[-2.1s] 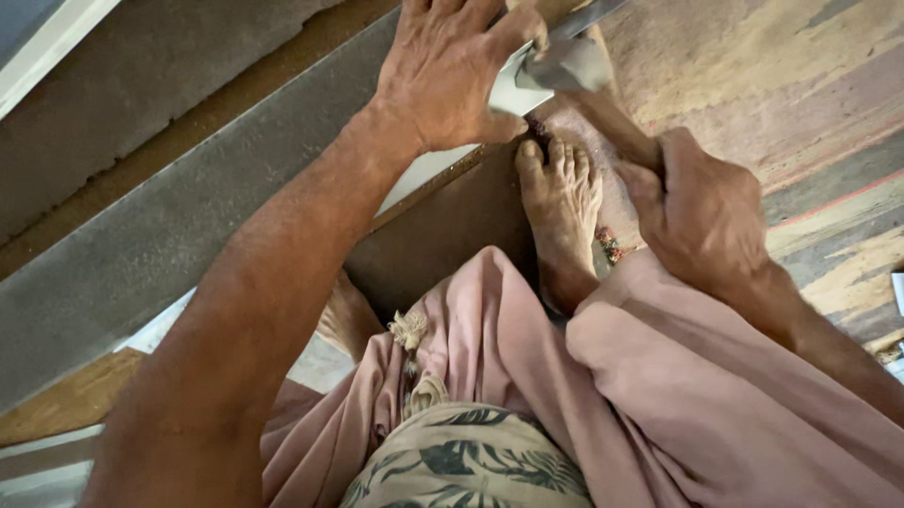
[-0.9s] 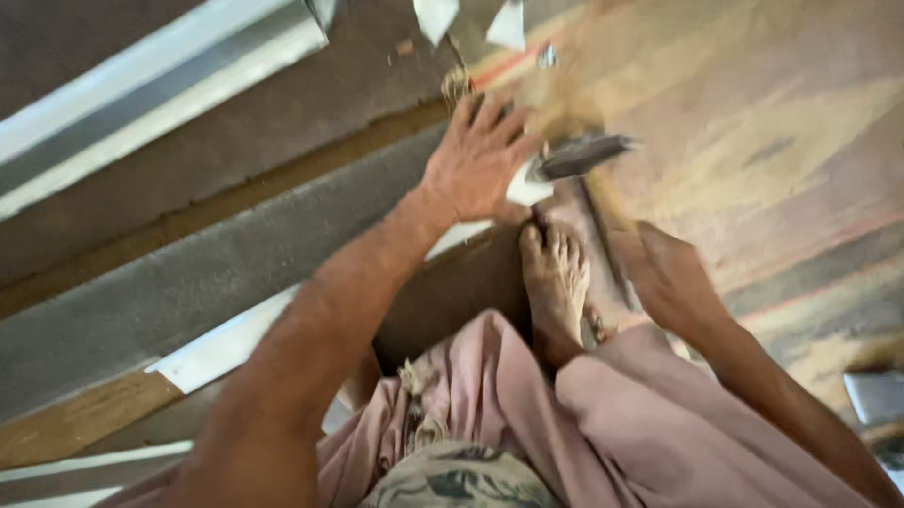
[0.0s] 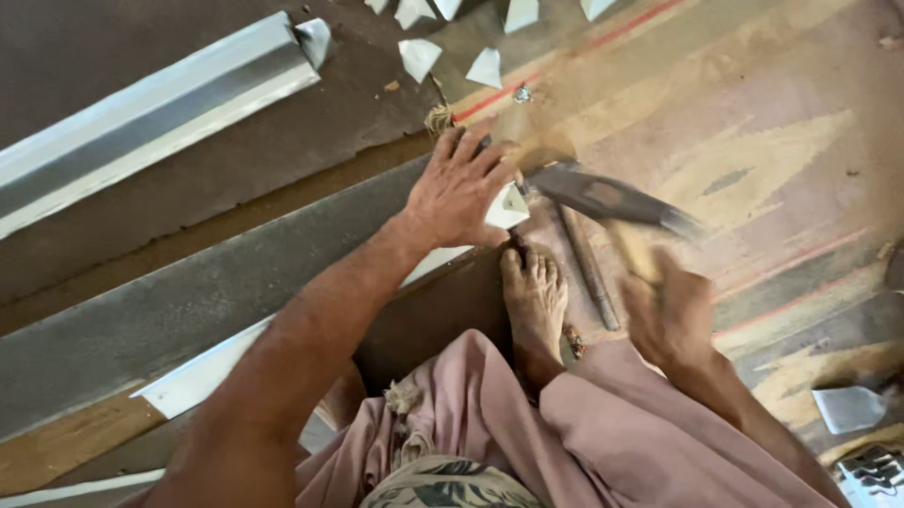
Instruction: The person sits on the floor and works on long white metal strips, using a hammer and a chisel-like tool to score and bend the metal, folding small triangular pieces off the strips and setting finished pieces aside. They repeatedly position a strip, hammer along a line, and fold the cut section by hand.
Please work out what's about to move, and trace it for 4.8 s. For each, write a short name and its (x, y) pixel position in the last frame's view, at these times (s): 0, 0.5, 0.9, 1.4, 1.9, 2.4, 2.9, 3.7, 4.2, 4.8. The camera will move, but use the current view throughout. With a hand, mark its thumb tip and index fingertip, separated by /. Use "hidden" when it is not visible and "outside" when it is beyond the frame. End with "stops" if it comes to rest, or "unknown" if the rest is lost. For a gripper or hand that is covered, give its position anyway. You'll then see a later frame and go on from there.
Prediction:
hammer with long dark head: (631, 251) (666, 229) (662, 214) stops
hammer with short grey head: (579, 247) (579, 247) (577, 218) (516, 225) (531, 209) hidden hidden (592, 198) stops
long folded white metal strip: (339, 296) (344, 287) (295, 319) (309, 264) (299, 263) (294, 254) outside outside hidden hidden
long folded white metal strip: (134, 134) (134, 134) (134, 134) (134, 134) (134, 134) (134, 134) (134, 134) (134, 134) (107, 114) (102, 113)
left hand: (499, 240)/(510, 168) (494, 252)/(507, 199) (448, 255)/(468, 194) (435, 230)/(439, 161) (434, 230)/(438, 163) (433, 212)/(441, 152) (80, 486)/(104, 420) outside/(149, 474) (204, 106)/outside (196, 116)/(182, 29)
right hand: (622, 274)/(632, 273) (643, 261)/(670, 264) (571, 262)/(591, 231) (572, 256)/(556, 217) (550, 246)/(554, 213) (568, 246)/(576, 212) (471, 309)/(469, 276) (601, 241)/(609, 218) (546, 213)/(549, 205) (604, 236)/(611, 227)

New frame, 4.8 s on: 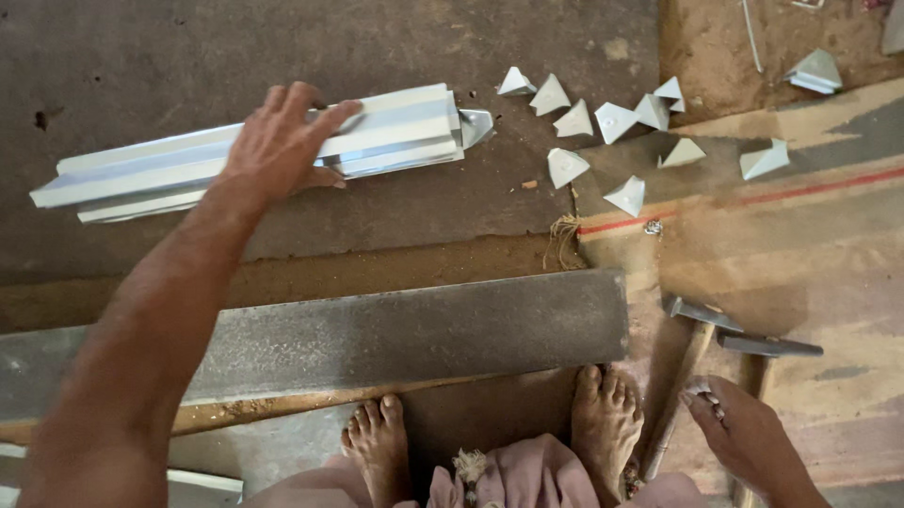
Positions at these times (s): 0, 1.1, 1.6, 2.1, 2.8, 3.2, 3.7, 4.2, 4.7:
long folded white metal strip: (254, 155) (398, 366) (406, 371) (435, 396) stops
small triangular metal corner cap: (566, 167) (566, 167) (566, 167) (566, 167) (647, 293) (703, 407) (665, 376) (653, 384) (638, 364)
left hand: (337, 182)/(354, 108) (427, 373)/(454, 319) (433, 372)/(457, 313) (498, 228)/(517, 201) (637, 256)/(629, 269) (694, 372)/(675, 380) (667, 350)/(660, 345) (653, 385)/(655, 344) (638, 382)/(648, 341)
right hand: (690, 401)/(698, 391) (594, 400)/(602, 379) (597, 400)/(603, 377) (591, 399)/(597, 377) (699, 397)/(757, 348) (666, 416)/(707, 367) (649, 415)/(691, 354) (684, 378)/(691, 366) (636, 406)/(621, 386)

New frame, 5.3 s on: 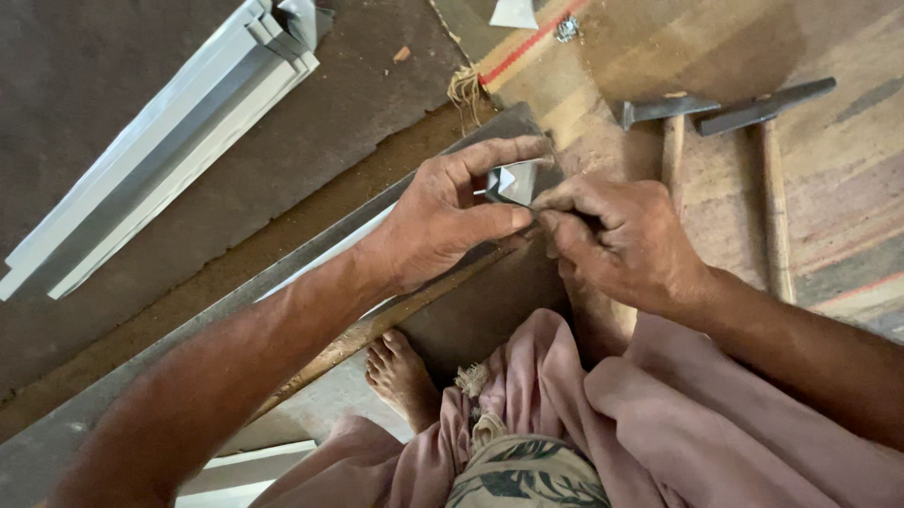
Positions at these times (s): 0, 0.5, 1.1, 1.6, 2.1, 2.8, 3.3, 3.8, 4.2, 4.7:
small triangular metal corner cap: (511, 183) (436, 176) (452, 195) (471, 210) (458, 206) (455, 209) (439, 191) (415, 191) (419, 196) (385, 155)
small triangular metal corner cap: (520, 183) outside hidden hidden hidden hidden hidden hidden hidden hidden
small triangular metal corner cap: hidden hidden hidden hidden hidden hidden hidden (428, 186) (436, 192) outside
left hand: (525, 220)/(545, 149) (432, 193)/(458, 126) (456, 227)/(482, 151) (461, 205)/(494, 159) (457, 237)/(484, 156) (462, 249)/(494, 167) (455, 232)/(473, 152) (427, 228)/(446, 146) (428, 227)/(450, 175) (396, 169)/(399, 147)
right hand: (558, 218)/(543, 211) (544, 63)/(549, 60) (486, 234)/(473, 223) (487, 248)/(484, 233) (490, 244)/(474, 233) (487, 243)/(488, 234) (473, 240)/(459, 217) (457, 211)/(453, 196) (458, 230)/(451, 229) (485, 86)/(508, 63)

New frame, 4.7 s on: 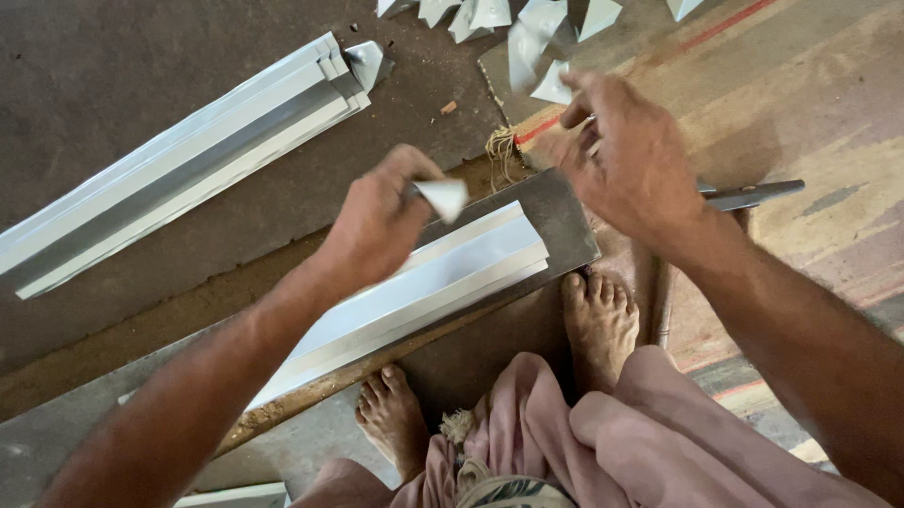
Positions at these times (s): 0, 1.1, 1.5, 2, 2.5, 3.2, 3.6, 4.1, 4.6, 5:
hammer with short grey head: (662, 282) (662, 282) (662, 282) (662, 282) (662, 282) (662, 282) (681, 239) (701, 216) (636, 217) (662, 233)
long folded white metal strip: (346, 325) (346, 325) (346, 325) (413, 289) (418, 287) (409, 284) (422, 278) stops
small triangular metal corner cap: (442, 198) (653, 302) (639, 261) (600, 190) (582, 194) (580, 197) (591, 200) (584, 206) stops
left hand: (451, 211)/(455, 192) (668, 308)/(654, 277) (641, 274)/(610, 238) (576, 251)/(574, 181) (579, 238)/(590, 184) (583, 233)/(577, 182) (590, 225)/(584, 179) (586, 226)/(575, 188) (584, 228)/(580, 181) (580, 229)/(582, 182)
right hand: (541, 152)/(558, 135) (639, 329)/(664, 256) (639, 280)/(651, 226) (608, 219)/(609, 175) (613, 213)/(592, 169) (582, 253)/(592, 170) (608, 251)/(638, 209) (679, 257)/(679, 236) (639, 245)/(628, 237) (642, 251)/(653, 206)

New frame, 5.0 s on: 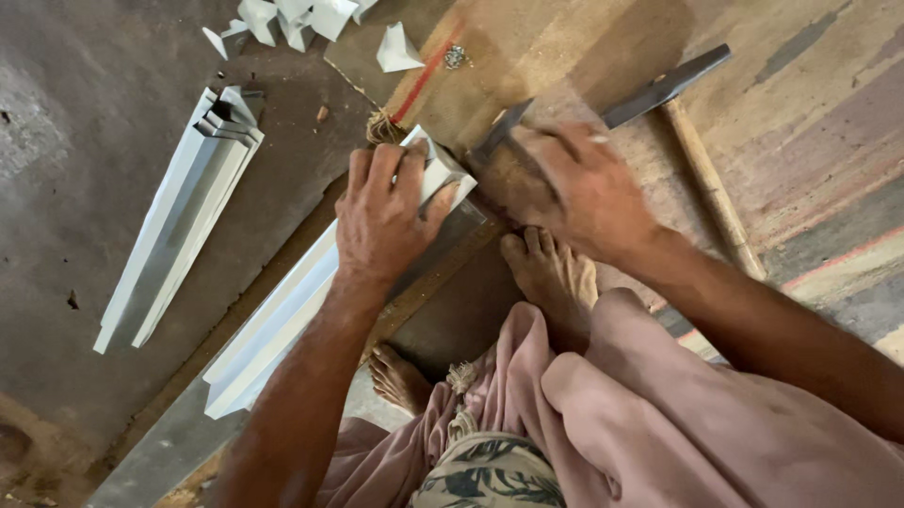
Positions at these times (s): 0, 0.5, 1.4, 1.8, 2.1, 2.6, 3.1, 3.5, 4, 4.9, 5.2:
hammer with long dark head: (696, 158) (696, 158) (696, 158) (696, 158) (696, 158) (719, 145) (512, 195) (486, 193) (513, 186) (526, 170) (529, 166)
hammer with short grey head: (534, 169) (569, 174) stops
long folded white metal strip: (322, 279) (294, 288) (279, 260) (243, 265) (259, 275) (285, 269) (291, 278) (286, 277) (294, 274) (279, 288) (278, 290)
small triangular metal corner cap: (442, 168) (452, 176) (427, 152) (382, 132) (407, 135) (428, 155) (441, 152) (439, 146) (445, 150) (447, 137) (449, 134)
left hand: (451, 192)/(422, 149) (453, 195)/(446, 148) (405, 123)/(446, 125) (351, 102)/(411, 117) (382, 109)/(438, 110) (411, 120)/(449, 153) (420, 122)/(468, 143) (417, 121)/(474, 128) (425, 118)/(474, 131) (428, 91)/(472, 108) (431, 92)/(475, 109)
right hand: (532, 191)/(523, 140) (497, 183)/(467, 152) (493, 82)/(508, 84) (433, 166)/(441, 156) (459, 161)/(471, 153) (713, 178)/(757, 163) (532, 228)/(567, 220) (523, 230)/(558, 219) (535, 222)/(563, 207) (542, 174)/(558, 151) (605, 207)/(618, 186)

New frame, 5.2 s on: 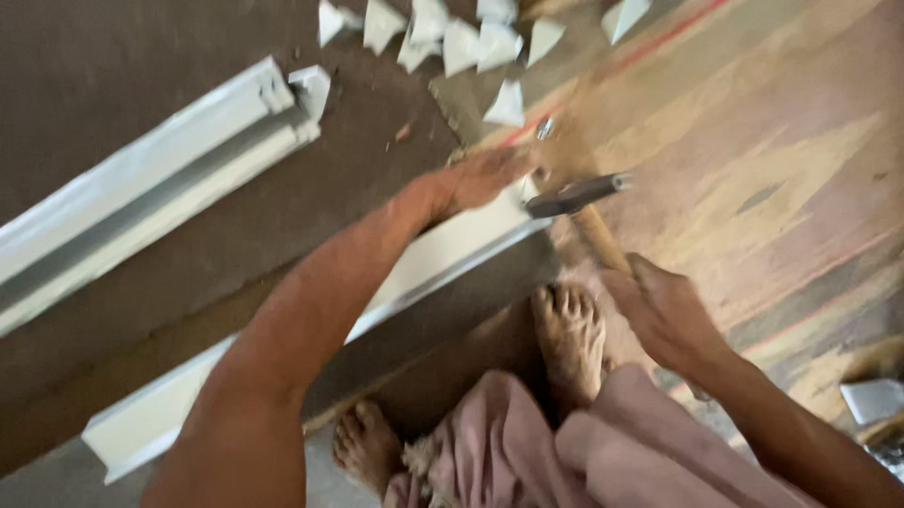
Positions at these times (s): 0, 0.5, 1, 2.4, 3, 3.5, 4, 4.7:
hammer with long dark head: (600, 240) (690, 221) (767, 231) (767, 231) (767, 231) (767, 231) (732, 234) (645, 331)
long folded white metal strip: (332, 313) (337, 320) (384, 355) (424, 355) (448, 408) (437, 359) (433, 363) (403, 371)
small triangular metal corner cap: (527, 195) (529, 203) (540, 242) (540, 259) (558, 302) (530, 272) (549, 266) (548, 260)
left hand: (540, 156)/(546, 181) (553, 170)/(545, 169) (522, 296)/(567, 238) (523, 313)/(548, 247) (551, 332)/(569, 281) (546, 305)/(544, 246) (534, 296)/(552, 240) (536, 292)/(545, 233)
right hand: (635, 287)/(639, 272) (671, 225)/(655, 258) (565, 139)/(550, 104) (552, 278)/(560, 271) (572, 294)/(543, 289) (550, 261)/(527, 267) (653, 217)/(710, 189) (644, 335)/(665, 330)

